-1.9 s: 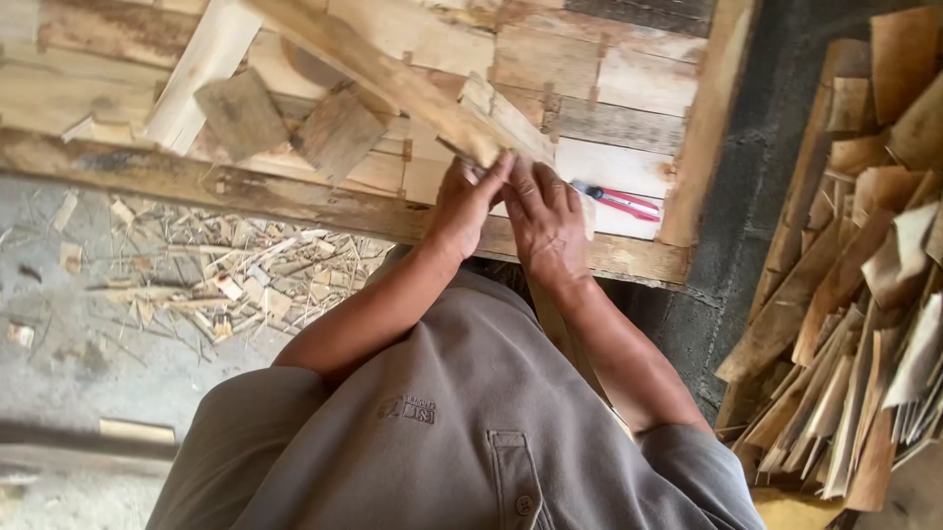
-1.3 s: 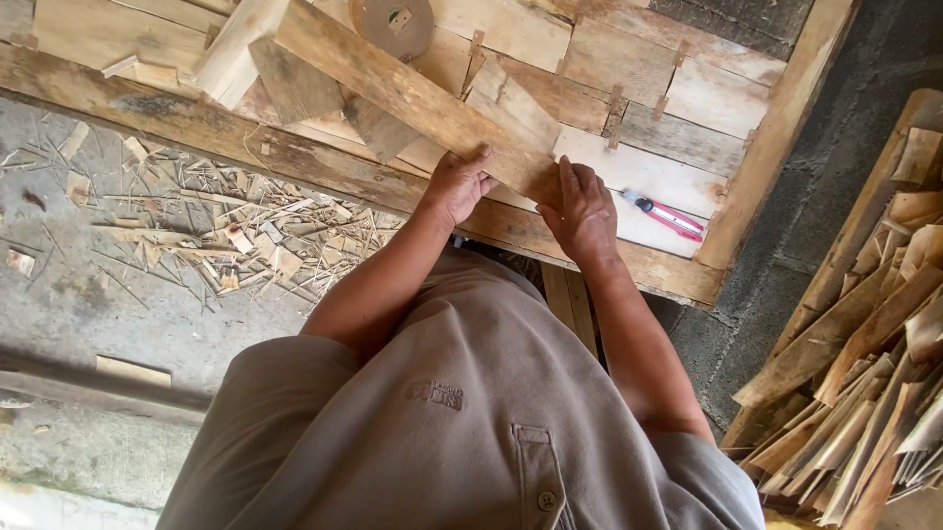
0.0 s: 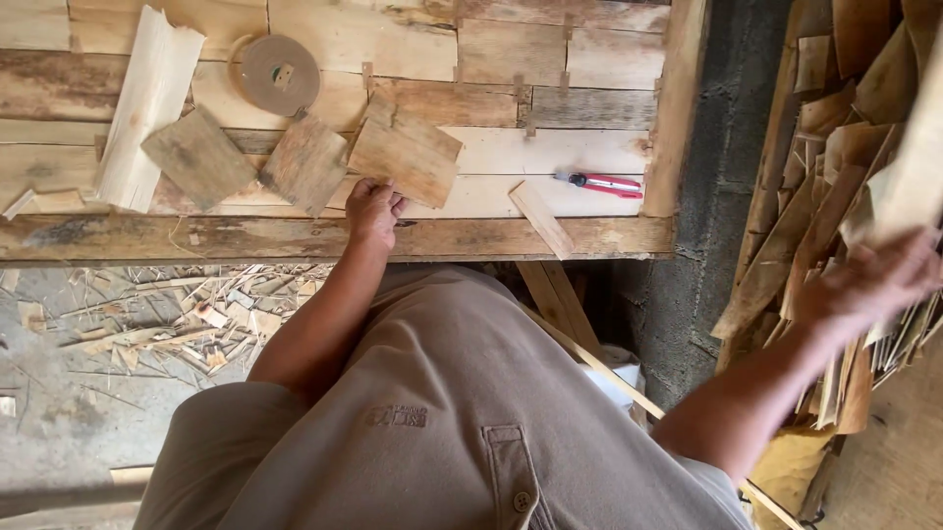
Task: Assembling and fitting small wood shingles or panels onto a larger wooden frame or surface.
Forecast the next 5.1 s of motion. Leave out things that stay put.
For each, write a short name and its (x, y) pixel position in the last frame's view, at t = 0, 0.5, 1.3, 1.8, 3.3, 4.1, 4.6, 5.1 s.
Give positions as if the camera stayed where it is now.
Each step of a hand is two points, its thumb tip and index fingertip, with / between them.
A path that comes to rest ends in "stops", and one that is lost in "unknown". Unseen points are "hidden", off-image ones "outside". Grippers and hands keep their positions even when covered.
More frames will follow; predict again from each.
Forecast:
cracked square veneer piece: (404, 153) (412, 154) (423, 154) (449, 147) (392, 142) (389, 153) (388, 138) (383, 142)
pale curved veneer piece: hidden hidden hidden hidden (437, 152) (434, 136) (463, 119) (439, 131)
left hand: (393, 178)/(386, 183) (399, 182)/(396, 180) (406, 179)/(402, 177) (436, 181)/(429, 177) (397, 168)/(391, 162) (377, 160)/(379, 162) (356, 149)/(361, 153) (367, 146)/(372, 146)
right hand: (880, 261)/(920, 229) (898, 382)/(893, 384) unknown

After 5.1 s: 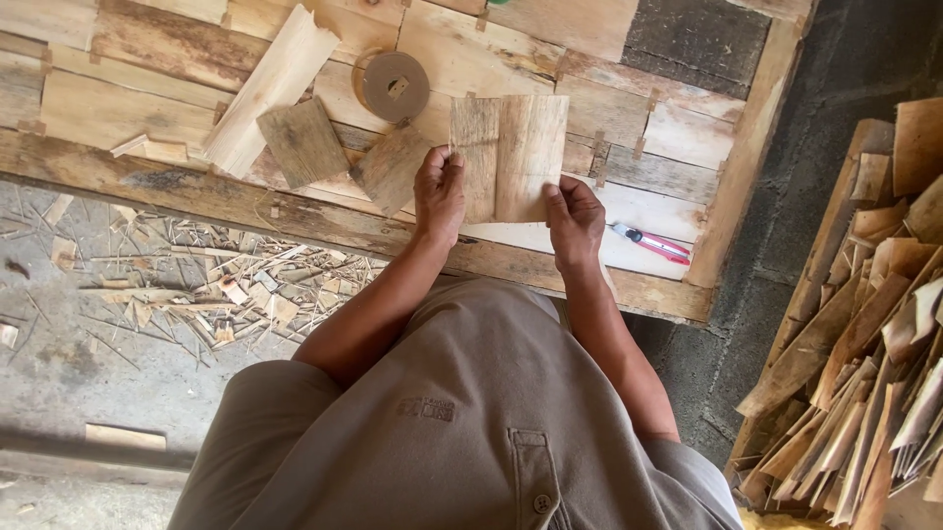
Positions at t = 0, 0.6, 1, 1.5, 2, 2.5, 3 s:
cracked square veneer piece: (476, 156) (494, 170) (506, 184) (519, 183) (523, 185) (530, 173) (533, 145)
pale curved veneer piece: (530, 158) (529, 176) (586, 152) (691, 64) (687, 48) stops
left hand: (461, 156)/(465, 157) (480, 169)/(480, 180) (473, 186)/(475, 187) (485, 206)/(481, 200) (486, 218)/(480, 210) (489, 201)/(486, 196) (477, 179)/(473, 170)
right hand: (552, 185)/(550, 180) (547, 198)/(550, 197) (584, 183)/(586, 178) (664, 79)/(674, 84) (660, 62)/(664, 64) (596, 126)/(599, 135) (563, 159)/(564, 157)

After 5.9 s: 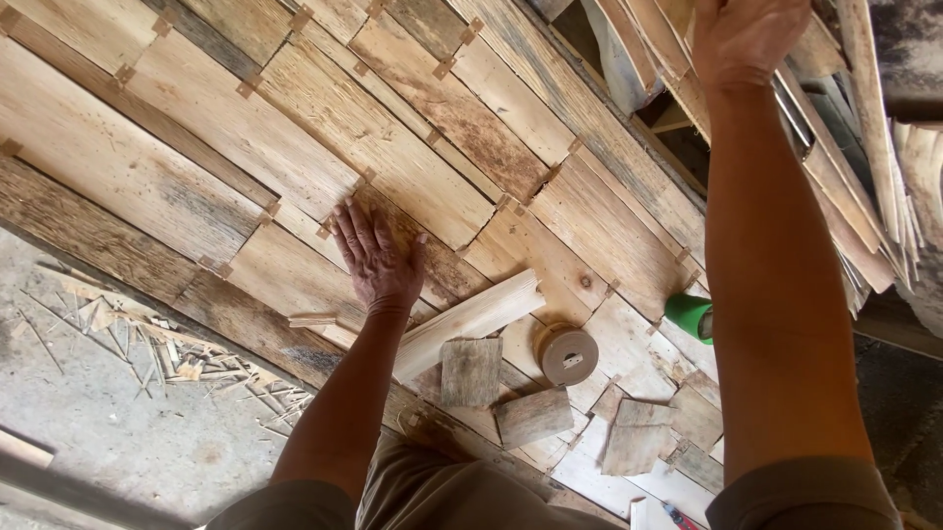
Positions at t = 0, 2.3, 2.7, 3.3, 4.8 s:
bundle of long dark veneer strips: hidden hidden hidden (689, 243) (599, 366)
left hand: (422, 228)/(371, 203) (428, 224)/(374, 196) (429, 223)/(376, 199) (430, 236)/(376, 206) (372, 488)/(328, 474)

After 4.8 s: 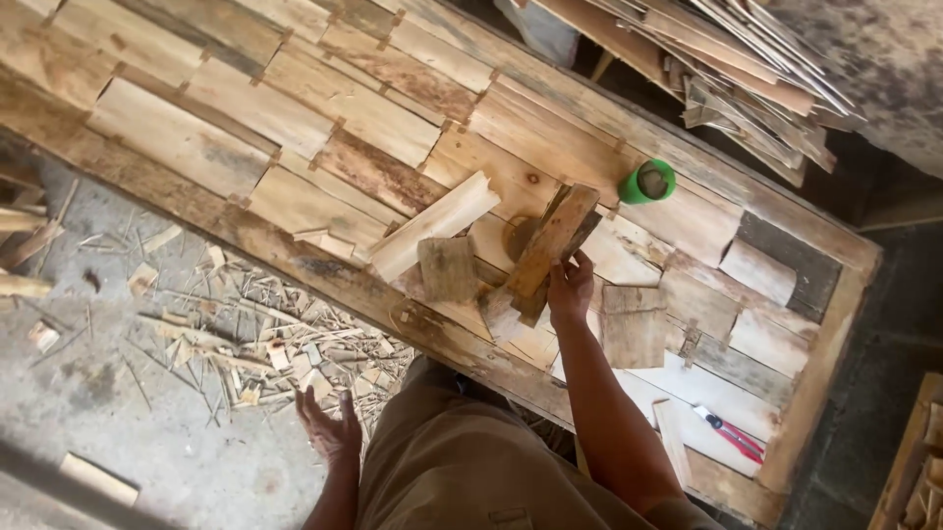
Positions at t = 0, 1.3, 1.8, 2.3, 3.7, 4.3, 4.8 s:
bundle of long dark veneer strips: (551, 253) (553, 165) stops
left hand: (345, 390)/(305, 386) (194, 87)/(149, 69) (191, 51)/(150, 51) (196, 54)/(151, 49) (191, 50)/(139, 37) stops
right hand: (554, 261)/(569, 250) (363, 37)/outside outside outside outside outside unknown

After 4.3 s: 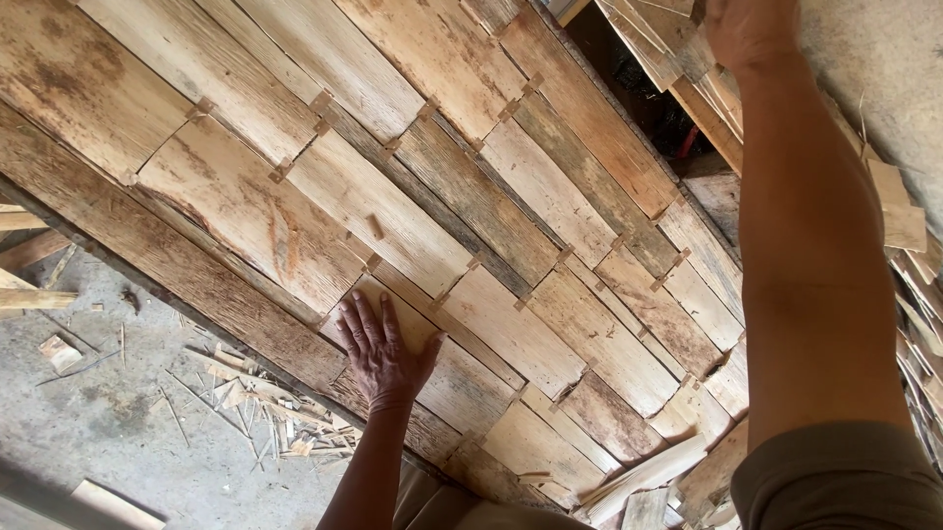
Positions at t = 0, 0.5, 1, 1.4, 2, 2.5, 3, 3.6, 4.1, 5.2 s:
pale curved veneer piece: (827, 526) (827, 526) (827, 526) (827, 526) (827, 526) (827, 526) (827, 526) (827, 526) (827, 526) outside
stack of short veneer pieces: hidden hidden hidden (821, 264) outside outside outside outside outside outside
left hand: (443, 331)/(379, 291) (445, 327)/(382, 288) (445, 330)/(381, 289) (438, 341)/(373, 294) (416, 362)/(359, 314) outside/(526, 507) outside outside outside outside

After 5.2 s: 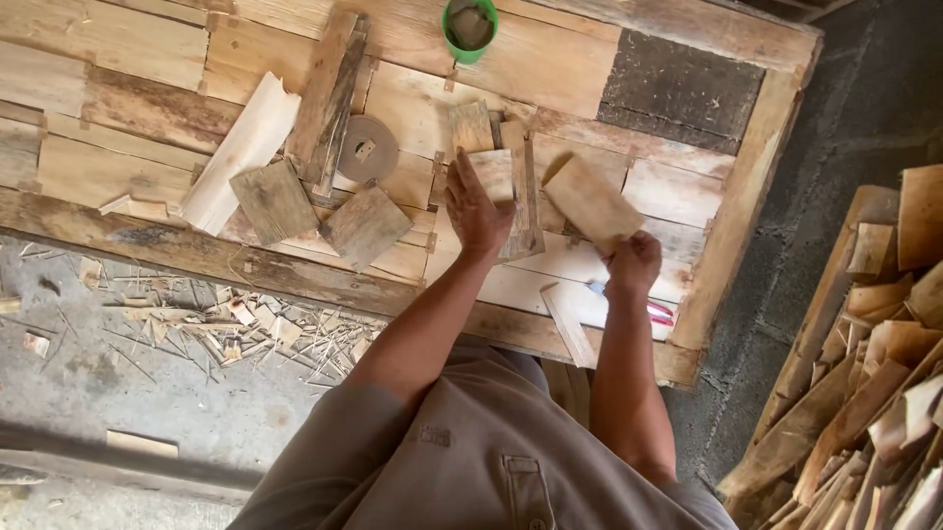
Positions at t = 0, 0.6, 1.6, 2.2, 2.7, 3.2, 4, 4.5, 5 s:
pale curved veneer piece: (592, 203) (563, 181) stops
stack of short veneer pieces: (491, 177) (457, 177) (432, 165) stops
wide greyish veneer piece: hidden (497, 168) (614, 195) (584, 215) (577, 224) stops
tan rectangular veneer piece: hidden hidden (500, 169) (507, 153) (513, 164) (595, 191) (654, 88) (652, 67) (652, 68)
left hand: (513, 200)/(452, 146) (479, 197)/(409, 160) (518, 229)/(514, 212) (524, 194)/(475, 140) (511, 181)/(486, 146) (576, 225)/(594, 212) (560, 98)/(584, 64) (571, 85)/(599, 55) (571, 87)/(600, 57)
right hand: (624, 235)/(635, 230) (503, 215)/(512, 206) (588, 244)/(595, 246) (594, 263)/(599, 258) (606, 247)/(618, 232) (630, 204)/(630, 197) (689, 107)/(706, 97) (684, 94)/(697, 84) (673, 93)/(705, 82)

